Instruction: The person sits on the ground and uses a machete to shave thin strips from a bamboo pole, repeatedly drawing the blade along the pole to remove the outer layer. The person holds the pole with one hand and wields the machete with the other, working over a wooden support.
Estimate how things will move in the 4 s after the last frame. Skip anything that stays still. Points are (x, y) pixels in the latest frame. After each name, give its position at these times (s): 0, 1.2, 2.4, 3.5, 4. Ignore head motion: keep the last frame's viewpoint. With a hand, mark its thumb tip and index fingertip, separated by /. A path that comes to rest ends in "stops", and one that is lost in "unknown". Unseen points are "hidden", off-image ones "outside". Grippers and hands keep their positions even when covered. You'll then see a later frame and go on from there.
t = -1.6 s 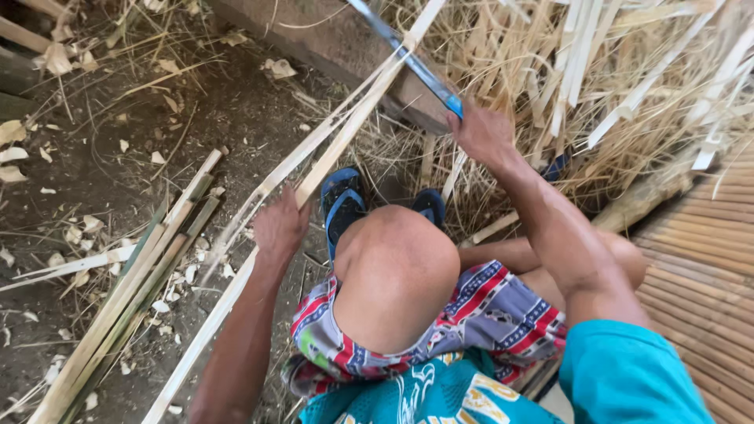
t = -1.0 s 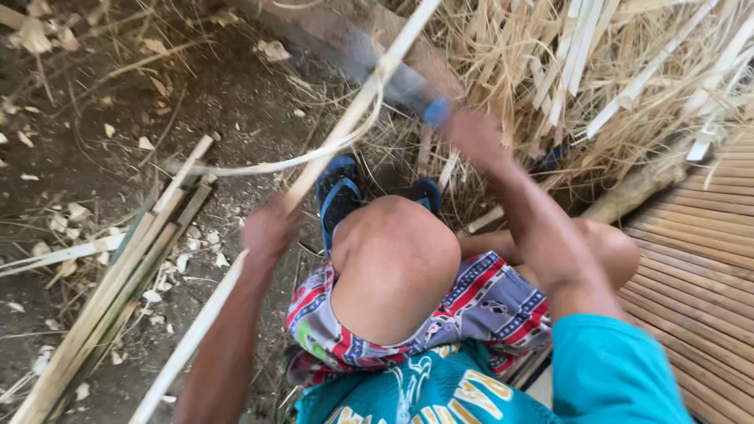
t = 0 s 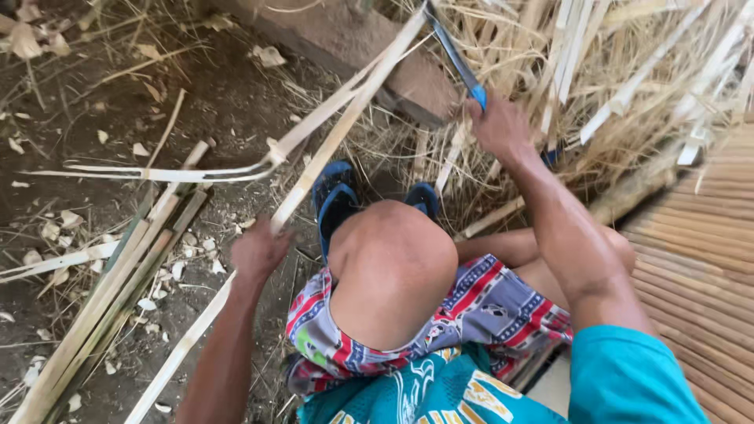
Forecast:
machete with blue handle: (456, 59) (442, 50) (430, 66) (476, 55) (467, 56)
long split bamboo pole: (289, 207) (294, 199) (303, 180) (291, 205) (301, 198)
left hand: (298, 232)/(271, 228) (296, 235)/(277, 220) (330, 170)/(315, 153) (280, 231)/(267, 220) (315, 207)/(297, 200)
right hand: (471, 100)/(485, 109) (470, 103)/(487, 107) (451, 116)/(466, 123) (492, 96)/(511, 97) (482, 95)/(498, 107)

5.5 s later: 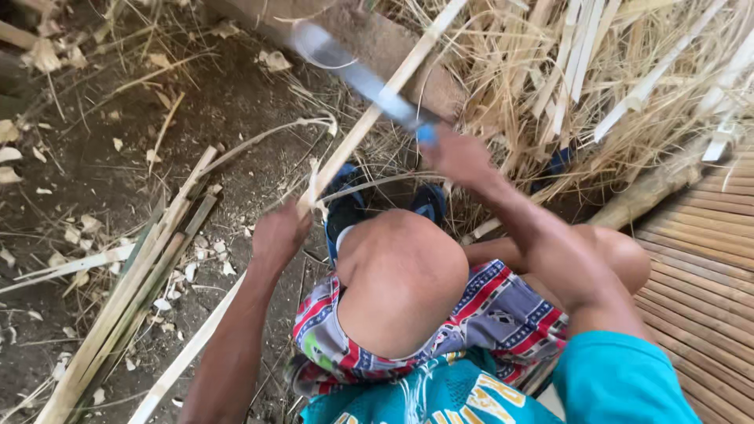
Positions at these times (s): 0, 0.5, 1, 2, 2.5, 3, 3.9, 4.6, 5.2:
machete with blue handle: (372, 90) (458, 57) (408, 74) (452, 50) (330, 152) (433, 64) (460, 50) (351, 147) (442, 59)
long split bamboo pole: (302, 207) (292, 195) (293, 206) (291, 204) (287, 206) (294, 212) (300, 198) (304, 201) (305, 205)
left hand: (307, 215)/(290, 209) (333, 164)/(327, 152) (294, 227)/(276, 199) (313, 218)/(296, 211) (313, 186)/(309, 195) (284, 234)/(289, 233) (315, 188)/(317, 191) (297, 202)/(299, 213) (296, 227)/(296, 228)
right hand: (420, 147)/(438, 141) (467, 100)/(486, 102) (443, 124)/(462, 128) (470, 99)/(482, 107) (403, 169)/(414, 156) (460, 105)/(478, 106) (471, 93)/(489, 93) (421, 154)/(427, 144) (476, 110)/(488, 120)

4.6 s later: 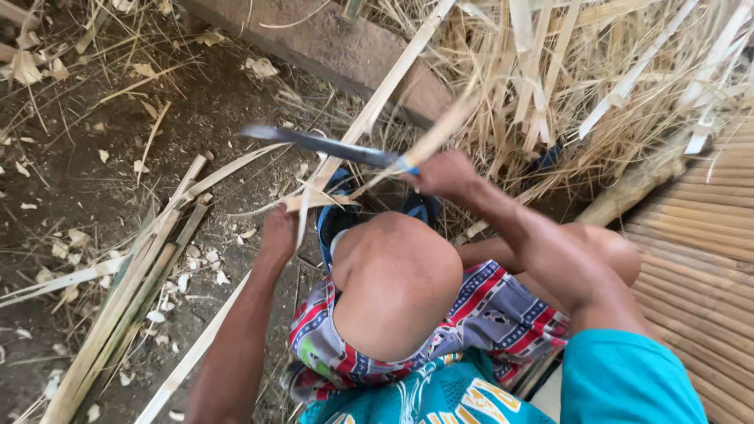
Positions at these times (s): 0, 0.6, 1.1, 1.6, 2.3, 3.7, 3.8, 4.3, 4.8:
machete with blue handle: (344, 150) (432, 60) (423, 46) (453, 45) (389, 131) (408, 86) (403, 86) (417, 80) (464, 73)
long split bamboo pole: (300, 205) (301, 209) (298, 203) (292, 198) (290, 208) (277, 177) stops
bunch of thin bamboo shavings: hidden hidden hidden hidden hidden (300, 192) (300, 192) (272, 90) (366, 151)
left hand: (292, 206)/(295, 218) (293, 232)/(293, 232) (302, 206)/(307, 204) (306, 205)/(309, 199) (288, 219)/(290, 203) (271, 160)/(224, 137) (273, 166)/(235, 140) (273, 121)/(264, 120) (366, 176)/(335, 130)
right hand: (414, 155)/(420, 145) (467, 110)/(480, 119) (439, 121)/(459, 126) (482, 95)/(494, 115) (438, 140)/(463, 135) (428, 146)/(435, 152) (424, 144)/(433, 152) (436, 143)/(441, 152) (468, 142)/(464, 161)

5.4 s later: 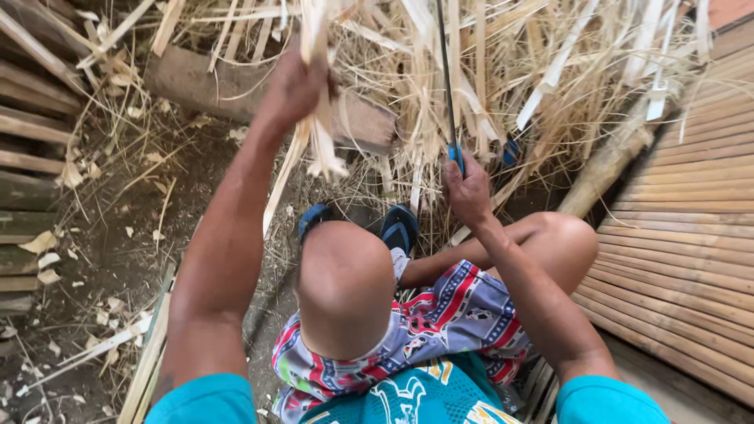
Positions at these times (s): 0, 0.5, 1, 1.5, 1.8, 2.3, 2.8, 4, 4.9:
machete with blue handle: (449, 88) (497, 65) (374, 94) (386, 128) (477, 86) (563, 68) (448, 90) (361, 93) (338, 110)
long split bamboo pole: (271, 210) (271, 210) (271, 210) (271, 210) (271, 210) (271, 210) (275, 185) (275, 227) (291, 187)
bunch of thin bamboo shavings: (316, 94) (346, 130) (335, 145) (445, 63) (518, 46) (584, 48) hidden hidden hidden
left hand: (320, 62)/(327, 49) (357, 126)/(359, 143) (346, 159)/(341, 159) (394, 62)/(449, 37) (392, 93)/(398, 70) (409, 76)/(408, 55) (326, 121)/(322, 102) (262, 253)/(262, 251) (269, 241)/(268, 229)
right hand: (447, 162)/(445, 169) (472, 135)/(467, 131) (416, 163)/(422, 166) (383, 141)/(383, 103) (481, 121)/(481, 104) (567, 114)/(573, 82) (477, 145)/(476, 108) (407, 136)/(427, 113) (375, 158)/(387, 151)

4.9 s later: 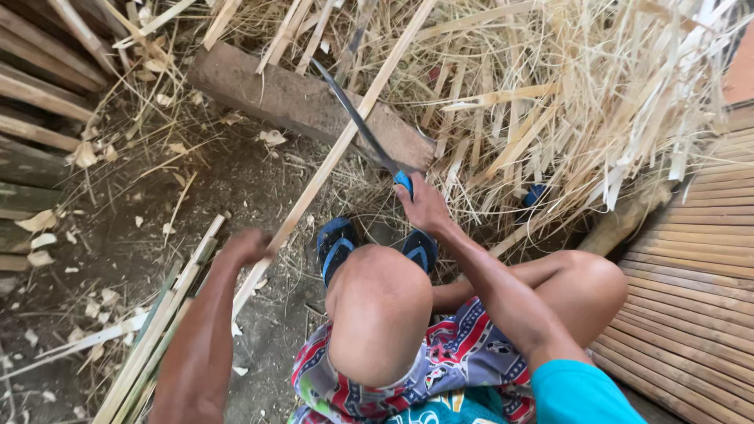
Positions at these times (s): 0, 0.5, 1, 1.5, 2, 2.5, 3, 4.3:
machete with blue handle: (368, 134) (381, 121) (384, 125) (371, 131) (370, 138) (383, 129) (348, 154) (395, 107)
long split bamboo pole: (303, 203) (271, 198) (332, 144) (299, 201) (268, 237) (309, 202) (262, 235) (262, 229)
left hand: (280, 255)/(278, 243) (263, 210)/(236, 197) (347, 122)/(329, 96) (307, 201)/(295, 199) (271, 246)/(266, 242) (336, 204)/(333, 203) (286, 248)/(292, 243) (258, 276)/(258, 274)
right hand: (398, 184)/(409, 178) (410, 177)/(416, 179) (409, 181)/(418, 182) (403, 188)/(411, 188) (400, 191)/(409, 178) (406, 185)/(416, 175) (391, 192)/(407, 189) (411, 148)/(431, 152)

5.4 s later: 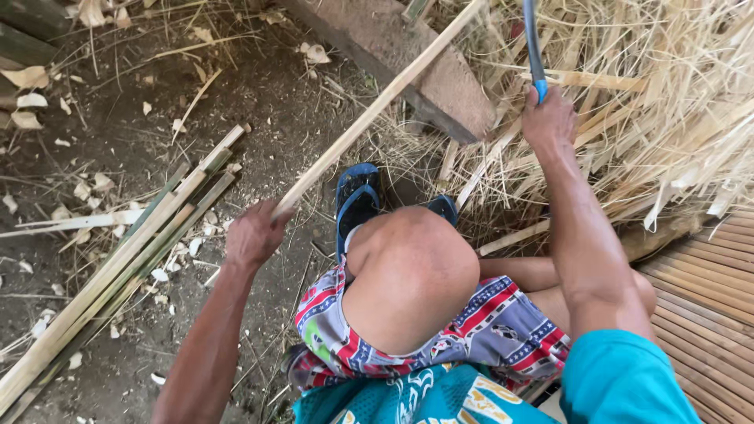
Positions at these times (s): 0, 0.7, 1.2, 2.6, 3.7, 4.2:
machete with blue handle: (533, 41) (452, 62) (510, 55) (471, 65) (449, 64) (475, 52)
long split bamboo pole: (330, 159) (330, 160) (331, 163) (318, 173) (303, 190) (302, 197)
left hand: (292, 215)/(275, 208) (309, 191)/(299, 196) (308, 197)/(299, 204) (318, 184)/(313, 172) (313, 185)/(304, 189) (311, 199)/(296, 196)
right hand: (522, 88)/(532, 104) (476, 120)/(487, 119) (517, 106)/(516, 115) (494, 119)/(507, 127) (474, 119)/(497, 116) (496, 110)/(513, 114)

